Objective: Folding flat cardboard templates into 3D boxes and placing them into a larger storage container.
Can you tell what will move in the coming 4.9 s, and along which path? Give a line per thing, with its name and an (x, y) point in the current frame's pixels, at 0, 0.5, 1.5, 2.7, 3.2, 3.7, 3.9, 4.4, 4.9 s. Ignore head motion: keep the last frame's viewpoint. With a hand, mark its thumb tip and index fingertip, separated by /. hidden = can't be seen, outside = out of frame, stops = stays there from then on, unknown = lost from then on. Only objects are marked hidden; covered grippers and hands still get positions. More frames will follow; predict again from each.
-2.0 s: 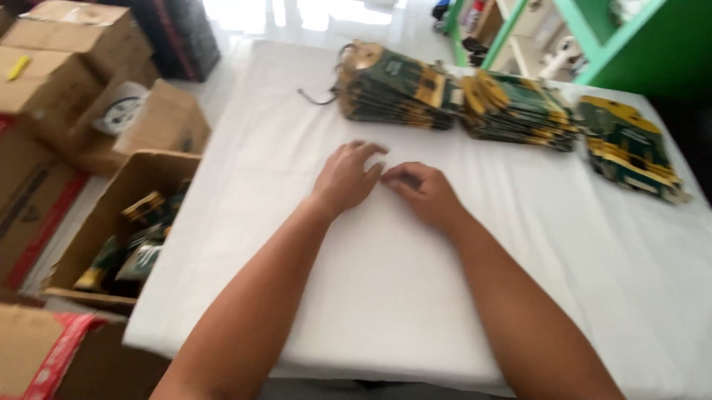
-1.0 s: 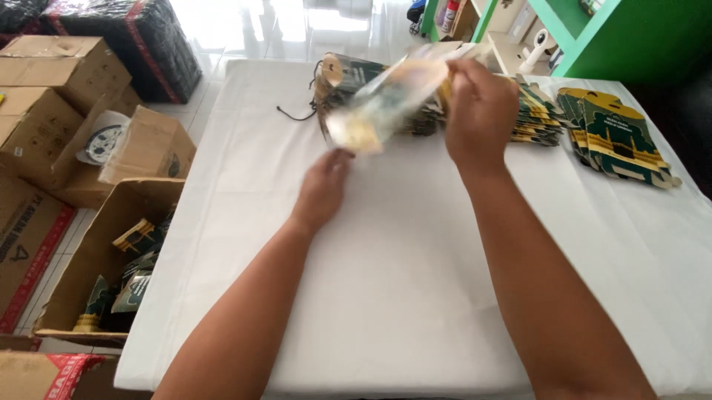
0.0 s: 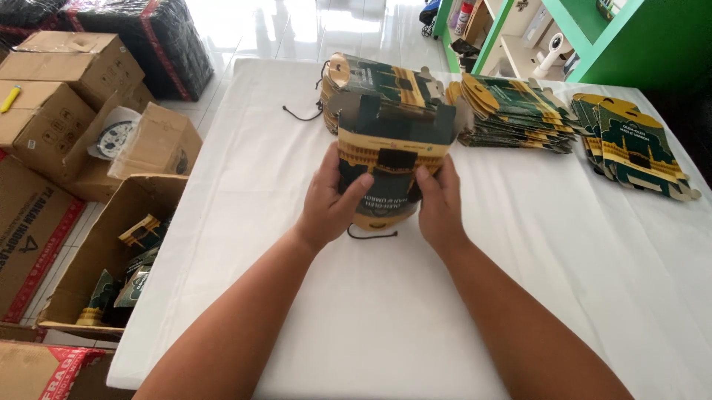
green and gold cardboard gift box: (386, 164) (382, 171) (387, 186) (385, 177) (384, 175) (388, 172) (389, 171) (390, 159) (385, 175)
left hand: (373, 174)/(367, 144) (404, 215)/(354, 122) (357, 187)/(372, 174) (386, 196)/(389, 171) (371, 189)/(373, 168) (376, 195)/(374, 188) (377, 199)/(374, 187) (363, 167)/(345, 121) (394, 201)/(392, 184)
right hand: (420, 166)/(415, 141) (396, 187)/(395, 122) (398, 188)/(392, 165) (396, 199)/(415, 165) (391, 189)/(392, 173) (381, 201)/(386, 185) (379, 207)/(402, 190) (425, 162)/(427, 140) (398, 192)/(386, 173)

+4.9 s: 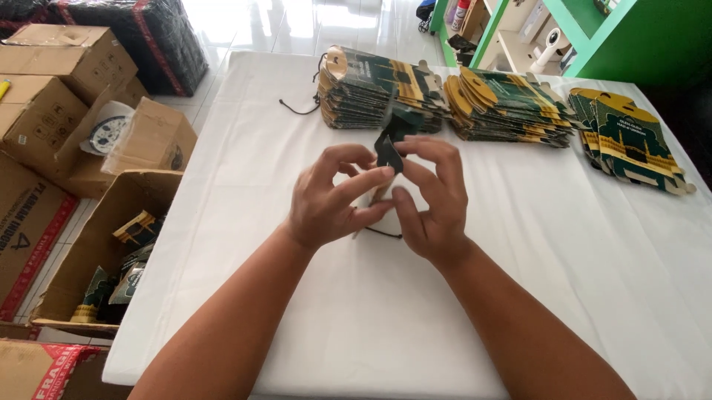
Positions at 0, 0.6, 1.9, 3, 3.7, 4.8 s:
green and gold cardboard gift box: (384, 167) (374, 167) (396, 163) (395, 164) (378, 157) (366, 157)
left hand: (393, 193)/(391, 175) (377, 196)/(373, 181) (379, 179)/(374, 163) (386, 184)/(359, 188) (363, 175)/(377, 158) (376, 167)/(366, 162)
right hand: (398, 184)/(386, 164) (389, 184)/(395, 179) (385, 173)/(399, 170) (397, 165)/(405, 179) (401, 167)/(392, 139) (382, 180)/(385, 154)

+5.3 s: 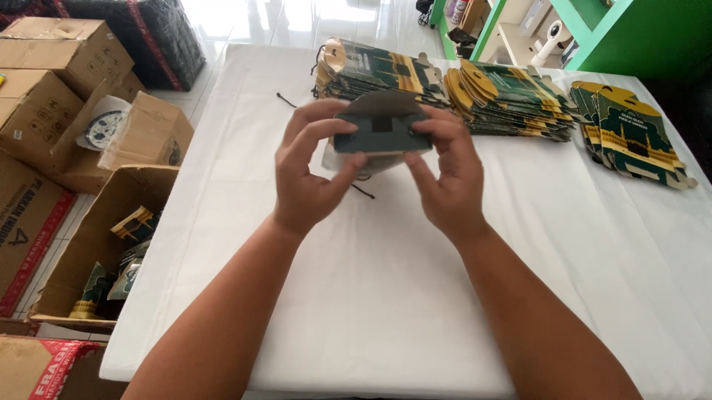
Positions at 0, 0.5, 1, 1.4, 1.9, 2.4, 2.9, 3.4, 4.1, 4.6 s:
green and gold cardboard gift box: (376, 138) (373, 141) (386, 170) (389, 174) (382, 168) (382, 162) (378, 150) (383, 154) (389, 150) (382, 100)
left hand: (367, 154)/(353, 127) (349, 141)/(295, 104) (405, 222)/(386, 156) (404, 228)/(385, 169) (398, 220)/(374, 162) (401, 212)/(376, 160) (408, 205)/(367, 147) (388, 191)/(356, 143) (400, 191)/(370, 139) (333, 126)/(328, 112)
right hand: (410, 152)/(417, 128) (393, 168)/(442, 109) (452, 188)/(407, 134) (408, 180)/(410, 139) (392, 167)/(404, 137) (397, 162)/(409, 130) (356, 204)/(418, 117) (391, 183)/(415, 130) (394, 185)/(418, 151) (414, 143)/(471, 105)

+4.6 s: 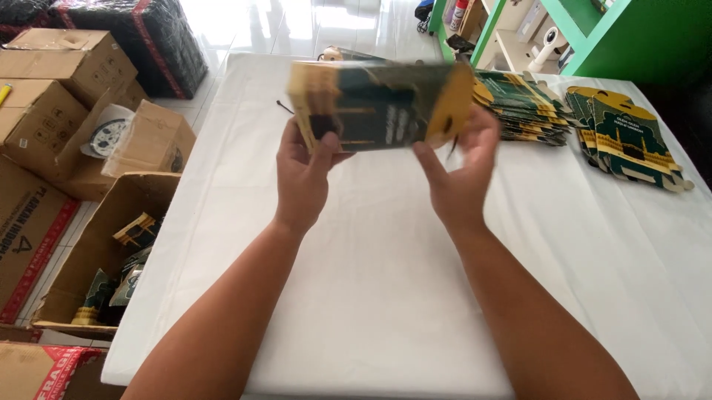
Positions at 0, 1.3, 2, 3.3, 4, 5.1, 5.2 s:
green and gold cardboard gift box: (378, 107) (380, 180) (375, 179) (371, 179) (372, 191) (368, 172) (369, 169)
left hand: (331, 133)/(326, 118) (395, 209)/(376, 129) (384, 186)/(360, 148) (359, 168)/(346, 160) (370, 178)/(357, 170) (340, 162)/(351, 133) (342, 165)/(360, 127)
right hand: (410, 149)/(465, 111) (395, 179)/(386, 171) (407, 164)/(405, 150) (396, 169)/(409, 161) (393, 186)/(414, 182) (417, 155)/(386, 152) (418, 153)/(388, 150)

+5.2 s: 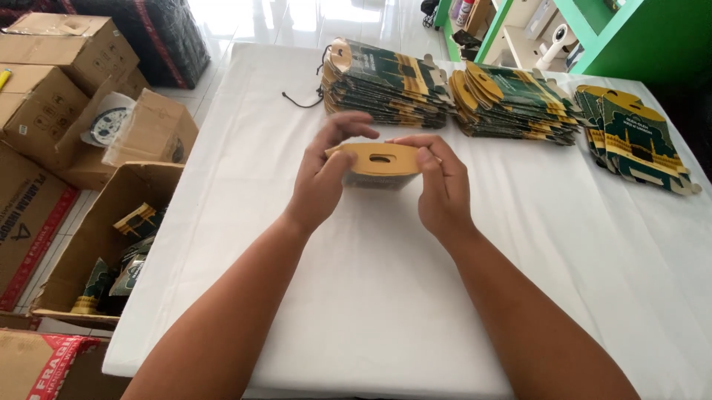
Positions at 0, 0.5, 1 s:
left hand: (350, 159)/(369, 121) (385, 159)/(382, 151) (356, 140)/(372, 146)
right hand: (428, 149)/(396, 146) (392, 159)/(400, 158) (401, 158)/(391, 151)

